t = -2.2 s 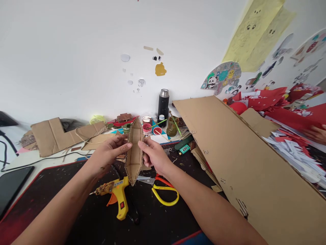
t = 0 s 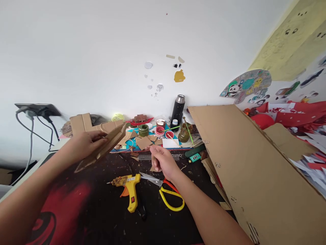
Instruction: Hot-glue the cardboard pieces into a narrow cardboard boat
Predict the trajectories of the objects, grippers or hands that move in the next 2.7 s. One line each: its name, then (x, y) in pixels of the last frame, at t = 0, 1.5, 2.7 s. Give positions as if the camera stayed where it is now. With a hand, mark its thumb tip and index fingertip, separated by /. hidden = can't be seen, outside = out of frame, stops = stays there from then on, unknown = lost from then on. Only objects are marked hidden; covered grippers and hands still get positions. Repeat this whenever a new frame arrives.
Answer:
narrow cardboard boat: (103, 148) (95, 160) (95, 160)
yellow hot glue gun: (130, 185) (131, 183) (81, 192)
left hand: (110, 136)/(110, 139) (137, 216)/(145, 207) (69, 223)/(99, 207)

